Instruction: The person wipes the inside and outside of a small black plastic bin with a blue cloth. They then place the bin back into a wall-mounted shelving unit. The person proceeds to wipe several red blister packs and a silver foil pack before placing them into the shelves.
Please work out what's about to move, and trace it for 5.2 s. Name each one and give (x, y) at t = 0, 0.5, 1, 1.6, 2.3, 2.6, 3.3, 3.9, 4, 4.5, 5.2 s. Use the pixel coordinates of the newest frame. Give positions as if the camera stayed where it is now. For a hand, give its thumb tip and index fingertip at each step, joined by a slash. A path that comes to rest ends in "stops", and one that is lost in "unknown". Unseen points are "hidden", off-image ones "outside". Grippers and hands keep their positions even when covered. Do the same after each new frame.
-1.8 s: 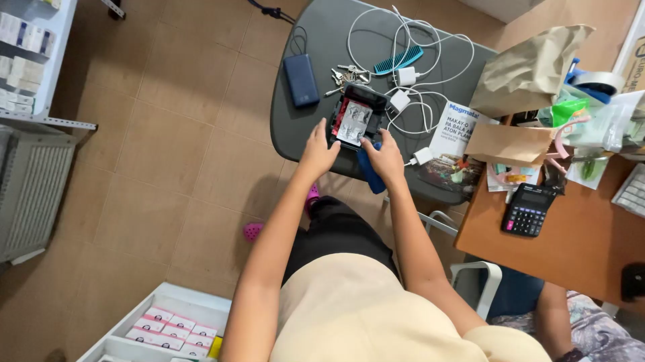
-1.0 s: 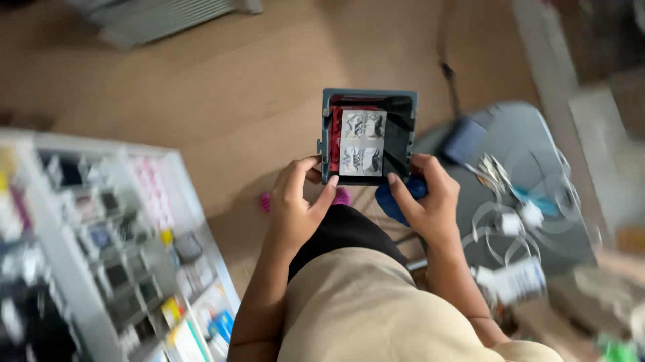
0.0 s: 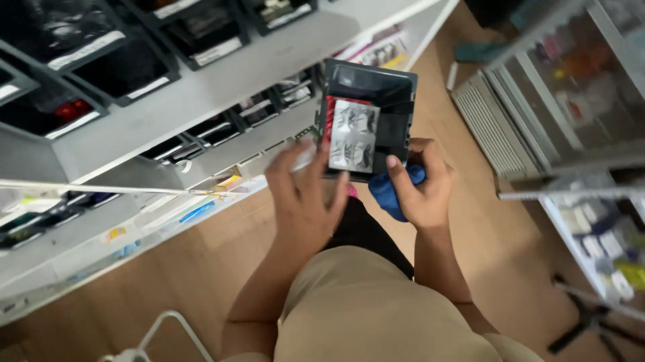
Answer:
small black plastic bin: (368, 119) (370, 81) (376, 75) (379, 52) (368, 47) (386, 45) (428, 43) (398, 62) (400, 61) (422, 52) (416, 46)
blue cloth: (393, 192) (412, 151) (426, 141) (417, 130) (416, 131) (425, 121) (462, 116) (444, 125) (446, 124) (462, 123) (451, 121)
stack of silver and red blister packs: (351, 134) (362, 88) (365, 81) (370, 59) (386, 55) (410, 37) (310, 60) (294, 71) (299, 72) (309, 63) (321, 60)
left hand: (347, 167)/(329, 144) (382, 127)/(381, 88) (379, 133)/(387, 83) (377, 48)/(352, 32) (401, 77)/(401, 41) (395, 83)/(419, 47) (319, 66)/(284, 39) (311, 78)/(290, 63) (312, 85)/(295, 68) (328, 90)/(291, 58) (341, 80)/(325, 55)
right hand: (392, 159)/(401, 152) (400, 125)/(409, 113) (413, 114)/(423, 103) (407, 91)/(418, 87) (395, 94)/(409, 85) (415, 82)/(428, 73) (461, 70)/(472, 66) (435, 83)/(445, 77) (434, 82)/(447, 75) (456, 78)/(468, 73) (457, 70)/(463, 66)

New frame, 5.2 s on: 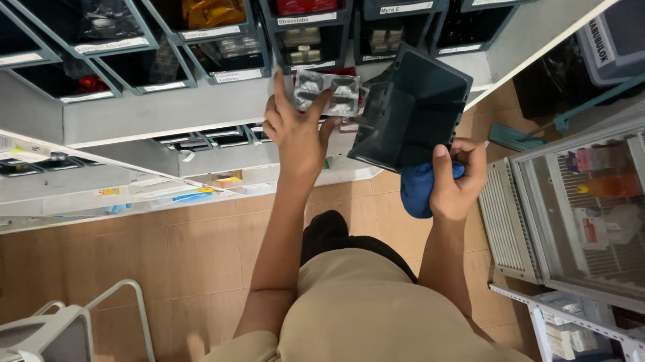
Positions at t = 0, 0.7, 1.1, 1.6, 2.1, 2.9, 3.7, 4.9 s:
small black plastic bin: (411, 111) (436, 127) (452, 144) (462, 154) (463, 142) (440, 139) (451, 134) (416, 131)
blue cloth: (422, 187) (446, 202) (492, 223) (408, 182) (424, 170) (400, 169) (418, 159) (400, 144)
stack of silver and red blister packs: (326, 94) (347, 88) stops
left hand: (340, 116)/(331, 90) (343, 128)/(324, 75) (395, 146)/(412, 92) (389, 139)/(420, 94) (383, 157)/(403, 88) (363, 140)/(396, 84) (369, 155)/(404, 91) (348, 147)/(368, 97)
right hand: (440, 145)/(447, 143) (457, 168)/(471, 169) (490, 215)/(519, 202) (414, 213)/(414, 173) (418, 184)/(424, 166) (402, 167)/(393, 159) (416, 151)/(425, 150) (393, 134)/(402, 124)

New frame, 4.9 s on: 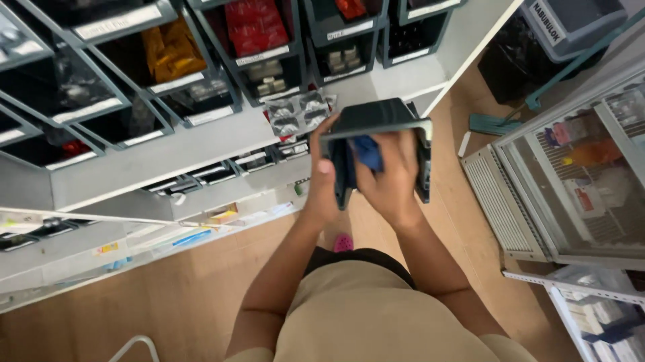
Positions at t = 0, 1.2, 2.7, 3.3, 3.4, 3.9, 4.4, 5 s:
small black plastic bin: (377, 139) (389, 132) (374, 137) (382, 131) (377, 131) (407, 169) (390, 149) (416, 136)
blue cloth: (366, 153) (359, 175) (357, 216) (391, 166) (389, 167) (374, 185) (397, 155) (384, 164)
left hand: (317, 165)/(327, 116) (327, 169)/(338, 106) (311, 159)/(331, 101) (354, 158)/(344, 129) (352, 157)/(339, 137) (363, 166)/(372, 140) (332, 142)/(347, 100) (356, 160)/(370, 107)
right hand: (357, 145)/(363, 134) (358, 162)/(366, 145) (352, 211)/(349, 195) (384, 149)/(395, 131) (378, 156)/(389, 137) (377, 179)/(365, 170) (397, 170)/(416, 142) (382, 149)/(389, 172)

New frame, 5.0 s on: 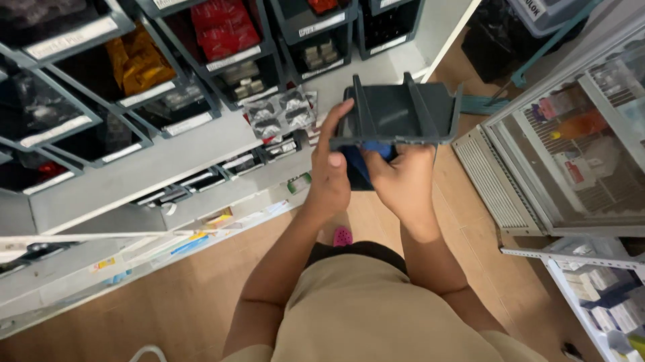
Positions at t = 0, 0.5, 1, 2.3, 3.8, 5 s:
small black plastic bin: (395, 126) (381, 126) (365, 116) (397, 101) (383, 104) (388, 104)
blue cloth: (368, 157) (361, 145) (351, 152) (379, 131) (348, 133) (361, 116)
left hand: (335, 157)/(347, 100) (320, 148)/(341, 95) (304, 120)/(324, 82) (346, 153)/(315, 100) (338, 129)/(330, 95) (350, 158)/(342, 103)
right hand: (364, 141)/(373, 165) (392, 148)/(369, 126) (376, 167)/(343, 149) (382, 140)/(383, 110) (343, 137)/(352, 120) (353, 105)/(347, 100)

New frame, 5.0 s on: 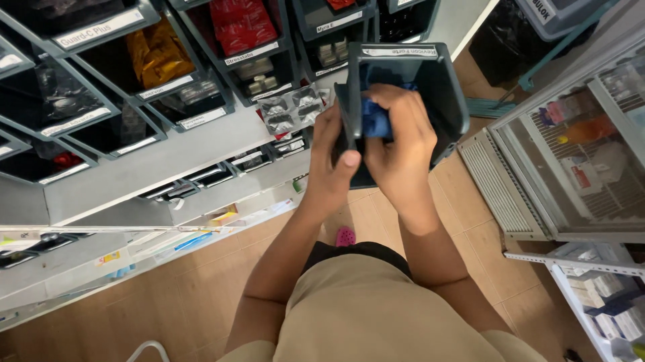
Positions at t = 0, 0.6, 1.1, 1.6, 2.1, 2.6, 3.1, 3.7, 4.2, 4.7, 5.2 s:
small black plastic bin: (401, 106) (401, 107) (408, 117) (403, 104) (388, 132) (387, 121) (387, 124) (379, 111) (373, 111) (359, 105) (362, 128)
blue cloth: (376, 115) (373, 106) (397, 109) (406, 145) (447, 164) (428, 137) (392, 167) (398, 142) (437, 170) (379, 182) (455, 152)
left hand: (362, 156)/(355, 103) (357, 147)/(346, 99) (374, 160)/(363, 112) (359, 155)/(349, 98) (411, 178)/(411, 135) (386, 143)/(387, 133) (356, 137)/(362, 134) (361, 153)/(356, 142) (360, 179)/(344, 135) (339, 161)/(345, 136) (357, 166)/(353, 131)
right hand: (368, 103)/(364, 98) (367, 116)/(362, 96) (386, 104)/(398, 83) (352, 159)/(408, 117) (427, 185)/(442, 146) (402, 152)/(411, 130) (377, 195)/(369, 168) (388, 150)/(393, 127) (444, 170)/(460, 150) (361, 185)/(374, 165) (431, 162)/(467, 137)

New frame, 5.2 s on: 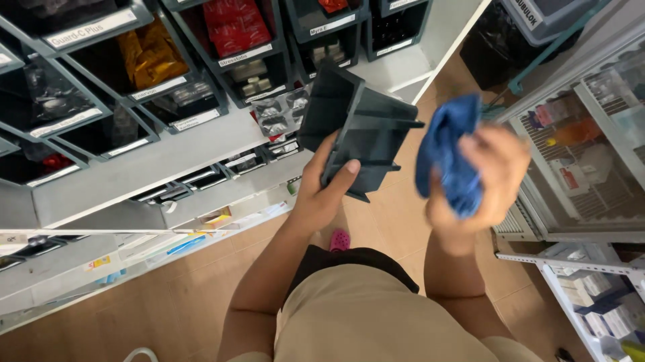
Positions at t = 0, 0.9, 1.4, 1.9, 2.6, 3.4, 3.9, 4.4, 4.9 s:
small black plastic bin: (358, 131) (358, 133) (362, 156) (372, 124) (341, 132) (350, 122) (358, 117) (354, 131) (357, 112)
blue cloth: (450, 155) (382, 157) (393, 181) (405, 149) (354, 186) (396, 177) (384, 189) (432, 166) (439, 158)
left hand: (353, 169)/(349, 134) (362, 176)/(366, 144) (341, 180)/(354, 143) (370, 182)/(373, 168) (322, 183)/(337, 171) (363, 194)/(362, 193) (360, 192)/(372, 185) (359, 212)/(361, 192) (361, 185)/(357, 159)
right hand: (426, 164)/(462, 140) (365, 151)/(368, 132) (381, 190)/(375, 172) (383, 161)/(398, 125) (335, 193)/(345, 167) (378, 187)/(392, 155) (356, 200)/(369, 163) (422, 171)/(436, 143) (416, 161)/(448, 138)

